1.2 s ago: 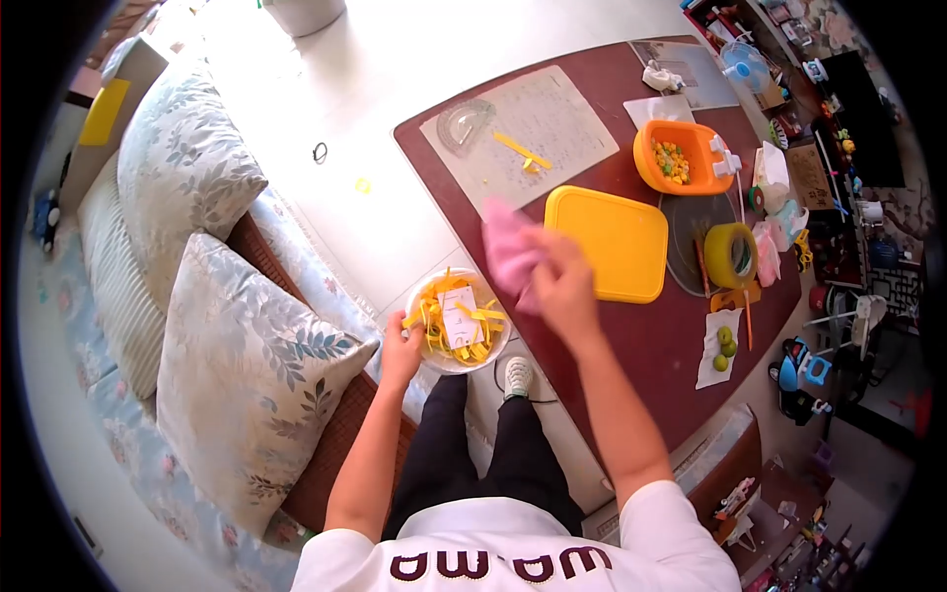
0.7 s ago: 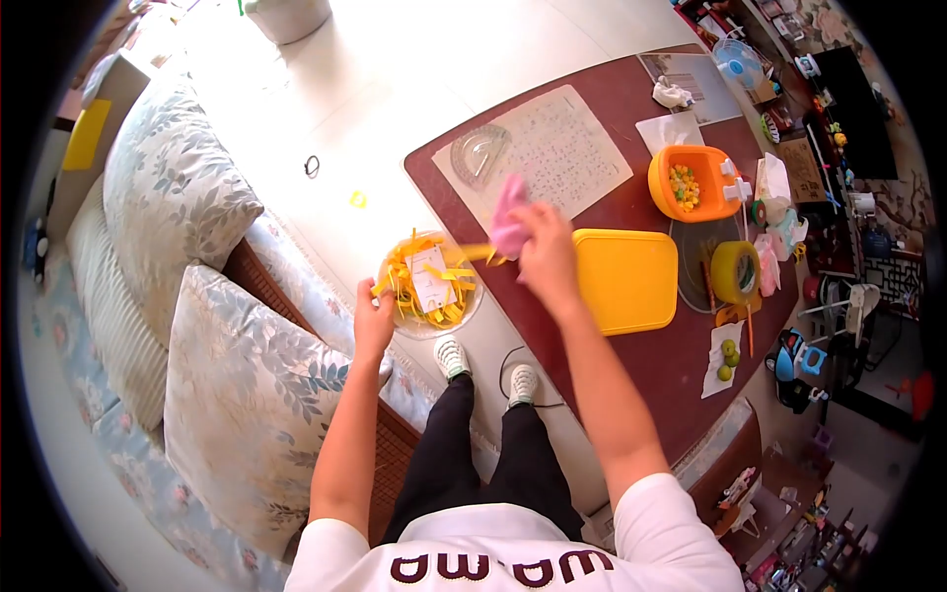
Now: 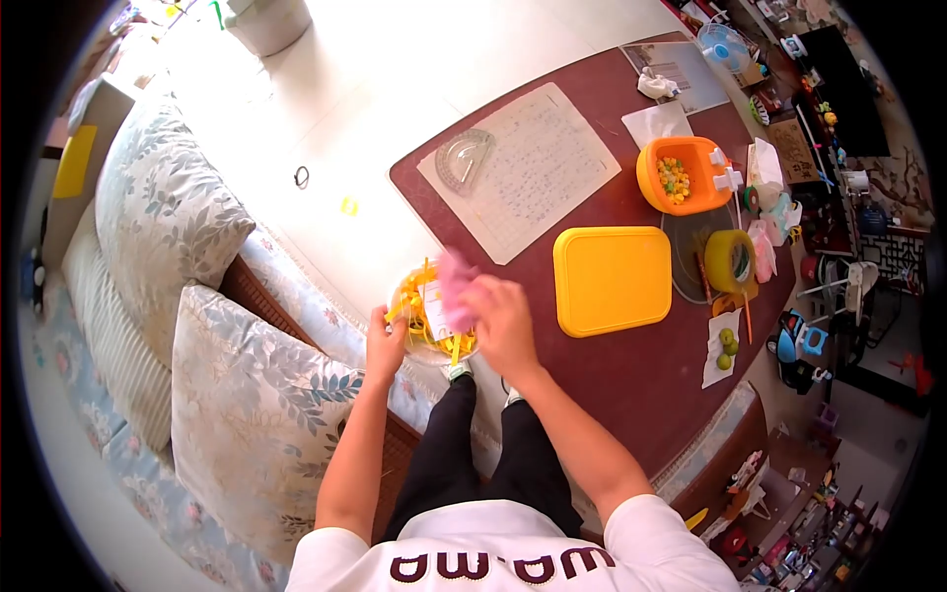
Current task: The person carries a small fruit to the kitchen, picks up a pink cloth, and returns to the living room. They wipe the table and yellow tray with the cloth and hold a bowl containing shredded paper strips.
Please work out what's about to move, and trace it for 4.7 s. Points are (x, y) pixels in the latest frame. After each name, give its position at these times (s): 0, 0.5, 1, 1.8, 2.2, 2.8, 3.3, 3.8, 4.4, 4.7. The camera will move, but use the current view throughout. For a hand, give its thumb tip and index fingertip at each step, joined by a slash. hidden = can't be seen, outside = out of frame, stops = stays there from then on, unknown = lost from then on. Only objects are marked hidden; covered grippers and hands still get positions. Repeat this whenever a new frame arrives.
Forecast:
pink cloth: (457, 289) (572, 322) (435, 292) (520, 277) (520, 277) (520, 277) (520, 277) (532, 269) (570, 229) (417, 306)
plastic tub of paper strips: (432, 312) (440, 327) (407, 287) (430, 347) (440, 349) (426, 355) (426, 356) (442, 344) (422, 308) (416, 297)
yellow tray: (613, 280) (613, 280) (613, 280) (602, 347) (710, 326) (547, 97) (577, 98) stops
left hand: (402, 317)/(395, 307) (401, 334)/(396, 324) (377, 302)/(368, 291) (395, 354)/(390, 344) (406, 353)/(400, 341) (391, 364)/(381, 353) (390, 366)/(386, 359) (404, 351)/(398, 341) (381, 313)/(373, 300) (386, 309)/(377, 297)
right hand: (484, 313)/(467, 295) (599, 348)/(590, 325) (457, 302)/(447, 301) (555, 414)/(579, 376) (742, 387)/(743, 366) (595, 131)/(581, 121) (612, 140)/(607, 137) (567, 300)/(566, 270) (587, 255)/(596, 233) (453, 326)/(448, 308)

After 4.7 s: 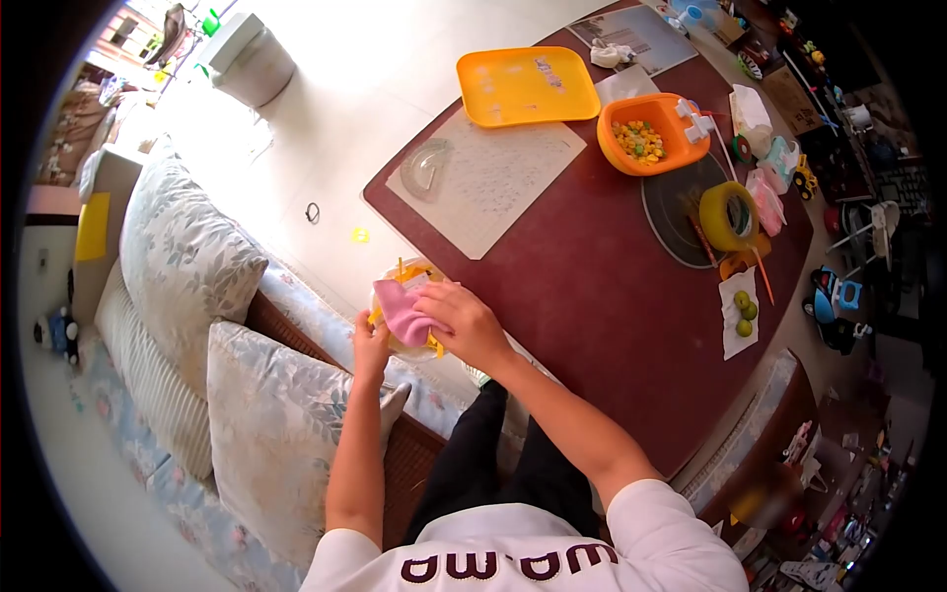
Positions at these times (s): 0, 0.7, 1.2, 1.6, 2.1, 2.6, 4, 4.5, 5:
pink cloth: (404, 311) (573, 269) (492, 366) (674, 309) (687, 377) (536, 398) (603, 380) (611, 409) (684, 389)
plastic tub of paper strips: (413, 305) (442, 340) (470, 364) (483, 373) (505, 396) (537, 403) (418, 356) (626, 235) (647, 240)
left hand: (385, 319)/(377, 309) (407, 352)/(399, 344) (442, 368)/(435, 359) (449, 374)/(443, 363) (481, 381)/(479, 369) (496, 381)/(494, 370) (363, 361)/(355, 336) (584, 221)/(574, 205) (552, 255)/(522, 239)
right hand: (432, 324)/(421, 306) (593, 294)/(586, 267) (530, 378)/(505, 359) (669, 344)/(675, 319) (696, 408)/(703, 387) (573, 421)/(574, 403) (616, 420)/(615, 398) (628, 443)/(633, 420) (697, 432)/(710, 412)

